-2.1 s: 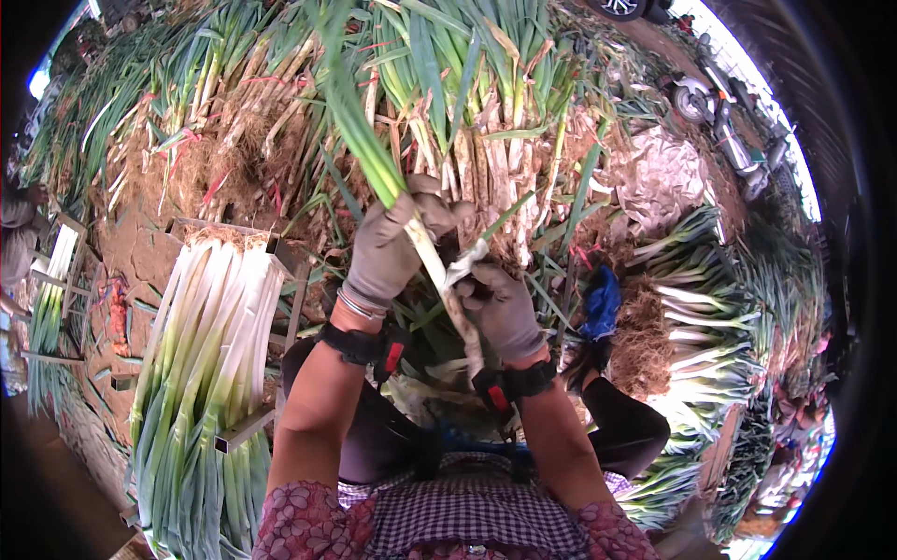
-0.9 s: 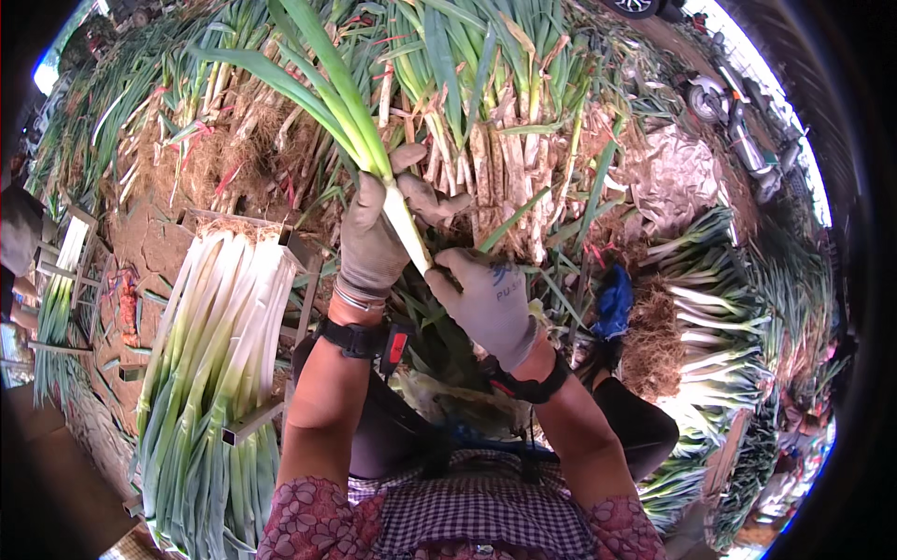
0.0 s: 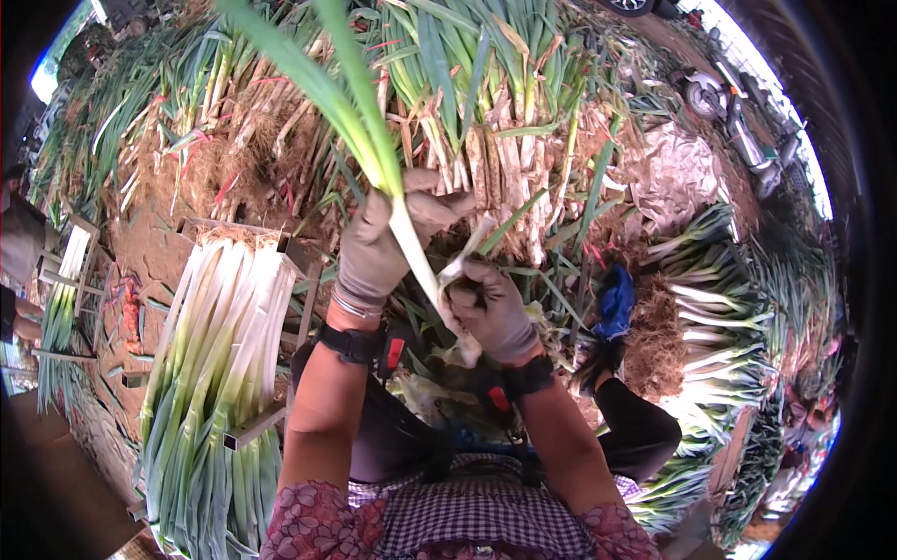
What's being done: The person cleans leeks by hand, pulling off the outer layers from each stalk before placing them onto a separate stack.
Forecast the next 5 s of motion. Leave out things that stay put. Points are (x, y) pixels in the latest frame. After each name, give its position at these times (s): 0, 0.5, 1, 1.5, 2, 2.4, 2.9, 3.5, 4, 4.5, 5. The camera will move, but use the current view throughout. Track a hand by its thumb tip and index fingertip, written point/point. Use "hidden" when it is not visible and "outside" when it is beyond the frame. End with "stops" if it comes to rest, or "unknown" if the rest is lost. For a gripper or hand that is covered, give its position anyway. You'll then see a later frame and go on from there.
slender leek with green leaves: (399, 217) (334, 218) (352, 204) (350, 217) (352, 206) (392, 207) (373, 203) (320, 192) (321, 180) (353, 194) (397, 188)
thick leek with broad leaves: hidden hidden hidden hidden hidden hidden hidden hidden hidden (545, 118) (556, 159)
left hand: (362, 196)/(431, 175) (277, 178)/(324, 147) (379, 199)/(407, 171) (378, 221)/(408, 171) (376, 186)/(398, 173) (414, 195)/(441, 196) (391, 184)/(417, 184) (300, 158)/(326, 155) (352, 173)/(379, 174) (397, 188)/(406, 191) (437, 189)/(446, 193)
right hand: (464, 271)/(453, 276) (493, 332)/(490, 308) (453, 291)/(463, 285) (465, 288)/(458, 289) (498, 332)/(498, 320) (460, 323)/(473, 306) (514, 394)/(512, 375) (527, 409)/(524, 396) (505, 325)/(507, 311) (506, 254)/(508, 242) (540, 245)/(531, 245)

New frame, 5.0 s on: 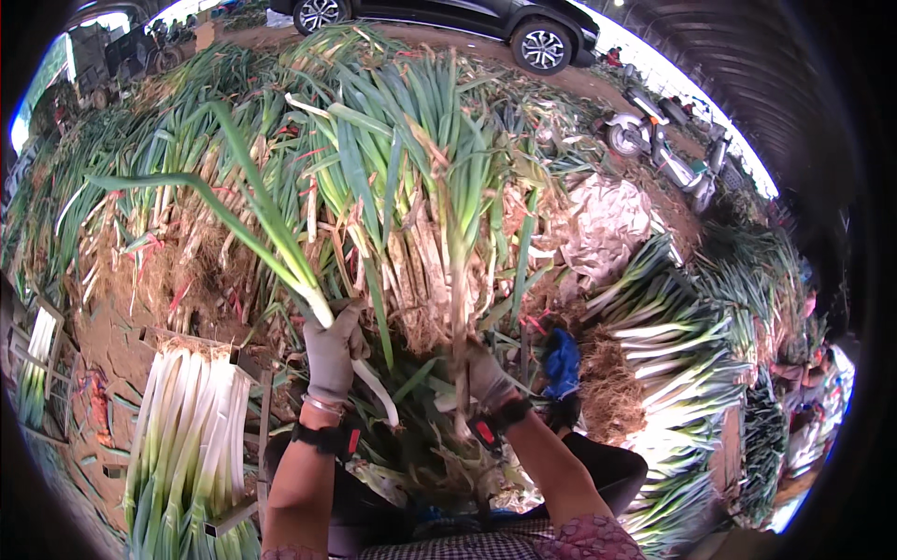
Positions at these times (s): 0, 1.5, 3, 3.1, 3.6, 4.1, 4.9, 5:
slender leek with green leaves: (320, 308) (324, 331) (310, 328) (318, 322) (258, 311) (310, 327) (302, 332) (300, 333)
thick leek with broad leaves: (458, 259) (358, 341) (339, 359) (346, 358) (304, 331) (334, 354) (333, 368) (332, 369)
left hand: (354, 306)/(363, 307) (363, 332)/(362, 336) (339, 324)/(345, 325) (349, 327)/(355, 324) (279, 303)/(294, 300) (347, 330)/(350, 327) (337, 333)/(343, 326) (336, 332)/(343, 325)
right hand: (462, 335)/(454, 336) (371, 358)/(372, 345) (378, 357)/(370, 358) (378, 356)/(371, 346) (446, 433)/(441, 423) (356, 349)/(369, 339) (391, 400)/(384, 394) (397, 414)/(391, 407)

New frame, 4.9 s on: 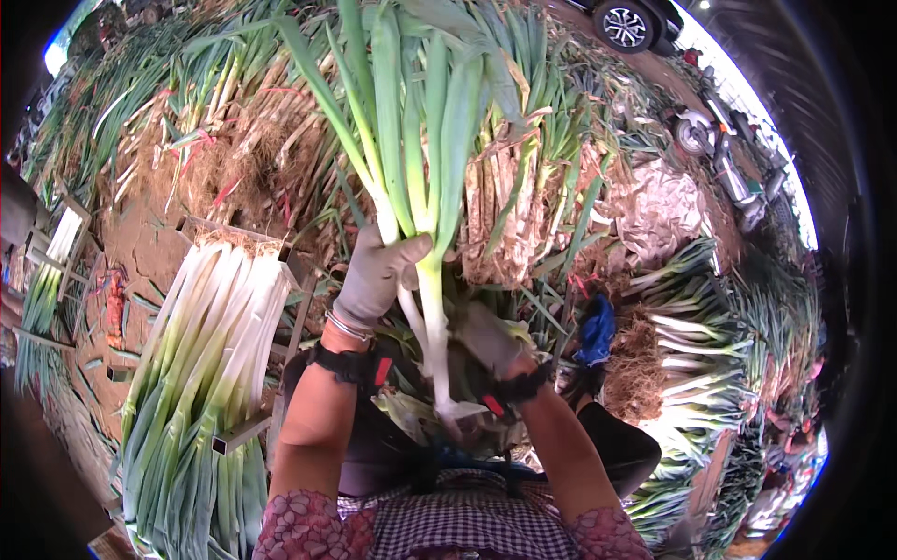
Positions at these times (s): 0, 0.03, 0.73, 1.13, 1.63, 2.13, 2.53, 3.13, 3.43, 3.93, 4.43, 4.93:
slender leek with green leaves: (387, 227) (384, 227) (371, 221) (385, 255) (417, 273) (406, 261) (424, 255) (752, 388) (739, 495) (595, 548) (613, 540) (613, 540)
thick leek with broad leaves: (429, 266) (427, 266) (389, 220) (392, 225) (421, 244) (399, 228) (416, 236) (728, 344) (732, 493) (585, 538) (607, 527) (612, 527)
left hand: (430, 233)/(432, 229) (429, 231)/(432, 228) (404, 215)/(410, 212) (396, 203)/(403, 211) (430, 229)/(430, 237) (402, 206)/(402, 217) (389, 205)/(404, 209) (741, 278)/(733, 262) (752, 445)/(762, 421) (596, 351)/(594, 346) (553, 359)/(549, 351) (545, 366)/(541, 366)
right hand: (448, 323)/(441, 317) (448, 340)/(442, 332) (438, 344)/(431, 332) (493, 403)/(484, 389) (539, 459)/(539, 457) (542, 438)/(549, 424) (492, 350)/(499, 328) (625, 451)/(625, 436) (674, 514)/(675, 506) (542, 540)/(537, 543) (589, 529)/(584, 525) (600, 480)/(603, 481)

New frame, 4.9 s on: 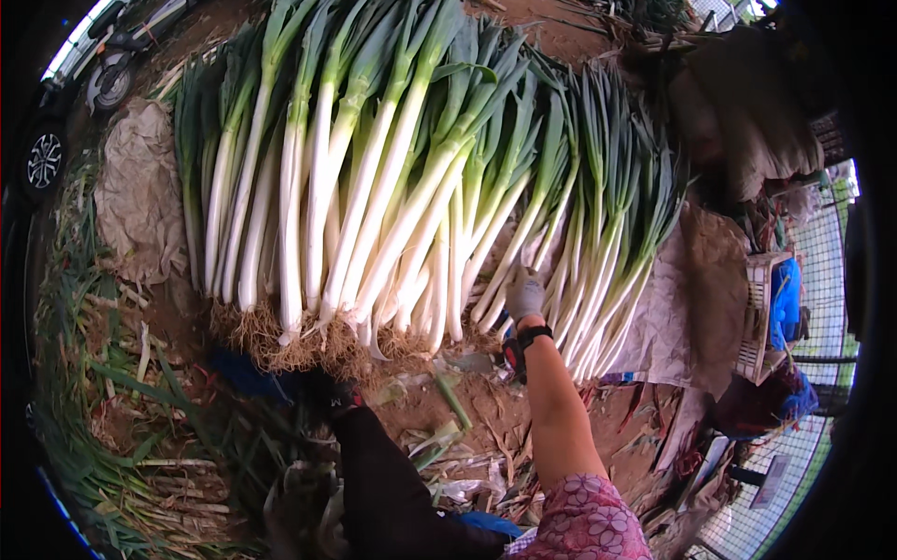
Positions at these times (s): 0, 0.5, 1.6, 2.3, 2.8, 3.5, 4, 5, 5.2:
thin yellow-green leek: hidden hidden hidden (139, 439) (144, 443) (146, 462) outside outside outside
left hand: (298, 484)/(303, 470) (297, 481)/(306, 467) outside/(292, 558) outside outside outside outside outside outside
right hand: (511, 278)/(515, 264) (492, 290)/(513, 274) (130, 486)/(118, 468) (228, 493)/(212, 466) (199, 471)/(197, 464) (187, 482)/(184, 475) outside outside outside

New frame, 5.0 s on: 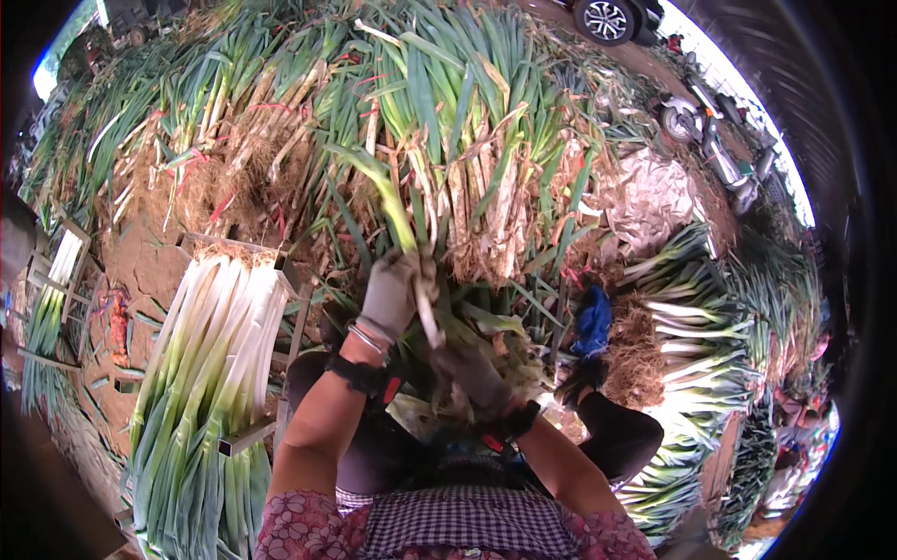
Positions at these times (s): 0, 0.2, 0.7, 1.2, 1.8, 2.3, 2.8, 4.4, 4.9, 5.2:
thin yellow-green leek: (408, 245) (458, 312) (467, 304) (457, 314) hidden hidden hidden hidden hidden hidden
long leafy leek: hidden hidden hidden hidden hidden hidden (468, 191) (490, 235) (390, 243) (392, 240)
left hand: (414, 253)/(429, 252) (432, 360)/(441, 346) (455, 360)/(451, 353) (462, 379)/(462, 382) (469, 399)/(475, 399) (464, 361)/(465, 364) (436, 285)/(445, 284) (528, 245)/(533, 238) (416, 211)/(427, 219) (419, 222)/(429, 225)
right hand: (434, 353)/(428, 346) (419, 390)/(404, 371) (461, 372)/(461, 348) (469, 360)/(472, 343) (475, 341)/(482, 324) (461, 385)/(462, 373) (460, 266)/(459, 261) (544, 353)/(541, 347) (542, 345)/(524, 333) (503, 351)/(516, 327)

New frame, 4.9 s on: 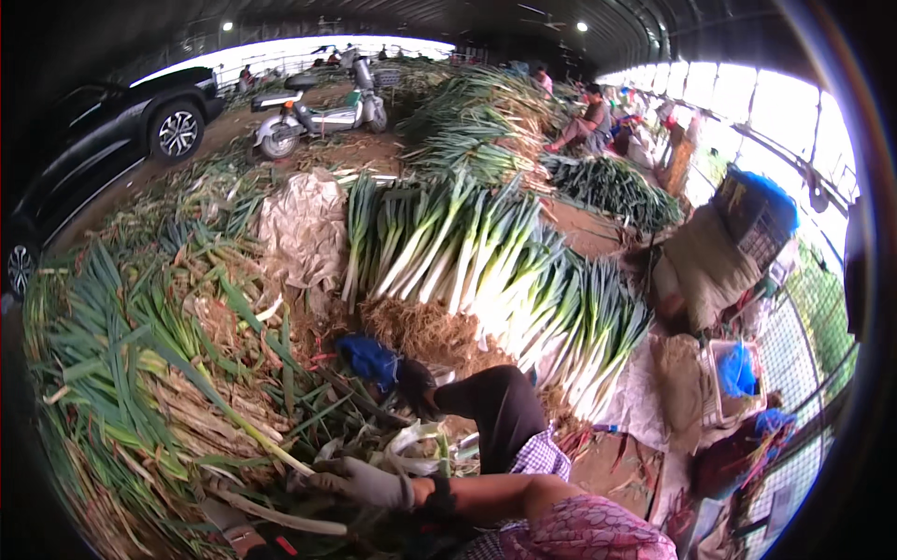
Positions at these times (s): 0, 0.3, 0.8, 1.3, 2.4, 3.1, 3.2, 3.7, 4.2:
long leafy leek: (224, 497) (223, 493) (243, 472) (209, 486) (244, 489) (252, 496) (245, 505) (228, 498) (239, 525)
thin leek with narrow leaves: (245, 427) (252, 423) (260, 439) (267, 452) stops
left hand: (193, 478)/(202, 473) (203, 480)/(210, 472) (197, 459)/(210, 444) (173, 488)/(171, 469) (199, 489)/(189, 480) (205, 491)/(185, 477) (209, 490)/(191, 475) (215, 487)/(204, 474) (197, 498)/(194, 488)
right hand: (310, 477)/(300, 480) (325, 487)/(312, 464) (362, 529)/(349, 522) (242, 506)/(238, 488) (273, 498)/(264, 479) (276, 522)/(273, 502) (270, 527)/(267, 507) (241, 510)/(231, 489) (294, 537)/(278, 519)

